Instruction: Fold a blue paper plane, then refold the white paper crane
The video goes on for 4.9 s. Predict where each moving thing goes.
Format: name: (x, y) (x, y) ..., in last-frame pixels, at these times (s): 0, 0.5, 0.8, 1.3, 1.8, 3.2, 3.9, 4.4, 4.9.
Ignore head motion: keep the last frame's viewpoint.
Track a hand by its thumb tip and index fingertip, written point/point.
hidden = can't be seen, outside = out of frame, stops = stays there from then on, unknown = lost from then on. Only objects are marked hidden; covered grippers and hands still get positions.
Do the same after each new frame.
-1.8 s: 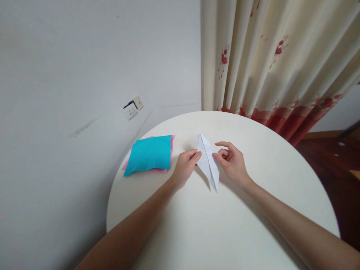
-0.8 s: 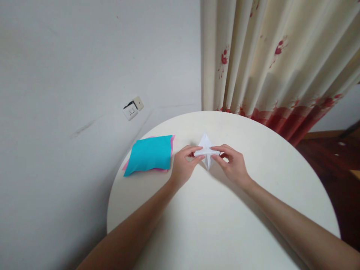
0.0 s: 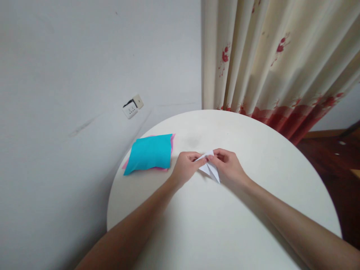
white paper crane: (208, 164) (207, 155) (210, 160) (207, 152) (208, 148) (207, 148) (207, 152) (207, 148) (208, 148)
left hand: (209, 159)/(208, 162) (205, 155)/(204, 152) (211, 168)/(210, 162) (206, 155)/(206, 157) (204, 153)/(207, 155) (206, 154)/(207, 152) (203, 154)/(202, 147) (204, 153)/(205, 151) (203, 153)/(205, 148)
right hand: (207, 159)/(208, 161) (210, 154)/(212, 160) (214, 151)/(219, 155) (206, 160)/(208, 165) (214, 150)/(212, 154) (212, 153)/(212, 153) (215, 156)/(212, 151) (213, 152)/(214, 150) (214, 152)/(209, 150)

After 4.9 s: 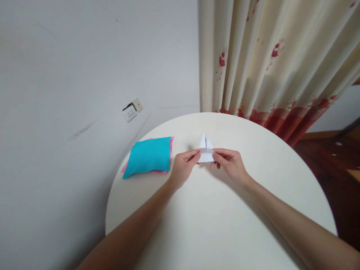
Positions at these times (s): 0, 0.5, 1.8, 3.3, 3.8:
white paper crane: (206, 150) (207, 153) (206, 155) (206, 154) (202, 163)
left hand: (201, 155)/(203, 151) (203, 157)/(204, 154) (205, 157)/(204, 154) (207, 159)/(206, 157) (207, 165)/(204, 161)
right hand: (213, 154)/(208, 152) (212, 156)/(206, 154) (209, 158)/(210, 148) (209, 158)/(211, 159) (208, 167)/(207, 164)

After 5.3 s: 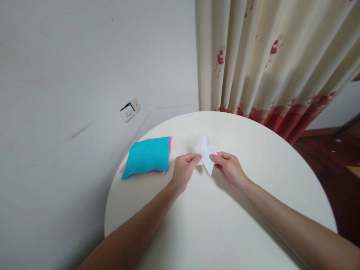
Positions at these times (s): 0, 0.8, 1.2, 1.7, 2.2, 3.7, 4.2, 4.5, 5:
white paper crane: (206, 155) (204, 155) (206, 157) (206, 160) (205, 164) (208, 155) (207, 155) (206, 158) (205, 158)
left hand: (203, 156)/(205, 156) (205, 157)/(205, 164) (203, 156)/(204, 163) (205, 157)/(206, 157) (198, 152)/(200, 151) (197, 155)/(199, 154) (199, 156)/(199, 152) (194, 154)/(196, 155) (194, 154)/(197, 154)
right hand: (210, 155)/(211, 159) (206, 157)/(207, 163) (206, 158)/(209, 165) (205, 160)/(209, 166) (204, 165)/(202, 168) (208, 159)/(209, 161) (208, 159)/(208, 161) (206, 161)/(206, 164) (205, 162)/(206, 165)

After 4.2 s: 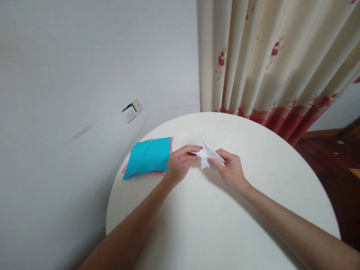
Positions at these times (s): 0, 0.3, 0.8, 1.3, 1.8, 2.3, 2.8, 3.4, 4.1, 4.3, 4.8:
white paper crane: (209, 155) (207, 158) (206, 159) (208, 158) (208, 157) (209, 156) (208, 156) (209, 156) (208, 159) (207, 162) (206, 165)

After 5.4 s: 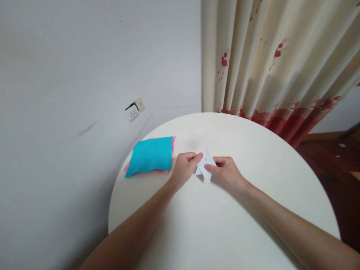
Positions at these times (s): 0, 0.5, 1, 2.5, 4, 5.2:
white paper crane: (206, 165) (211, 160) (211, 158) (212, 173) (220, 165) (212, 159)
left hand: (203, 153)/(202, 163) (207, 159)/(204, 153) (212, 164)/(205, 156) (202, 163)/(204, 160) (206, 166)/(210, 158) (202, 163)/(199, 151)
right hand: (205, 166)/(206, 168) (214, 154)/(212, 156) (217, 151)/(217, 154) (214, 165)/(215, 169) (230, 158)/(229, 156) (224, 151)/(224, 155)

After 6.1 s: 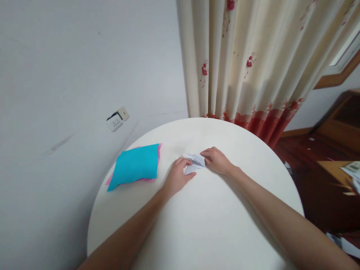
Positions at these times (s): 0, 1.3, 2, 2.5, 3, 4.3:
white paper crane: (195, 163) (209, 143) (212, 136) stops
left hand: (194, 173)/(192, 166) (177, 155)/(179, 156) (177, 156)/(180, 155) (184, 163)/(186, 157) (190, 170)/(190, 159) (176, 162)/(176, 154)
right hand: (207, 160)/(200, 159) (216, 139)/(216, 140) (222, 132)/(220, 132) (208, 155)/(203, 153) (198, 168)/(194, 162) (199, 169)/(195, 161)

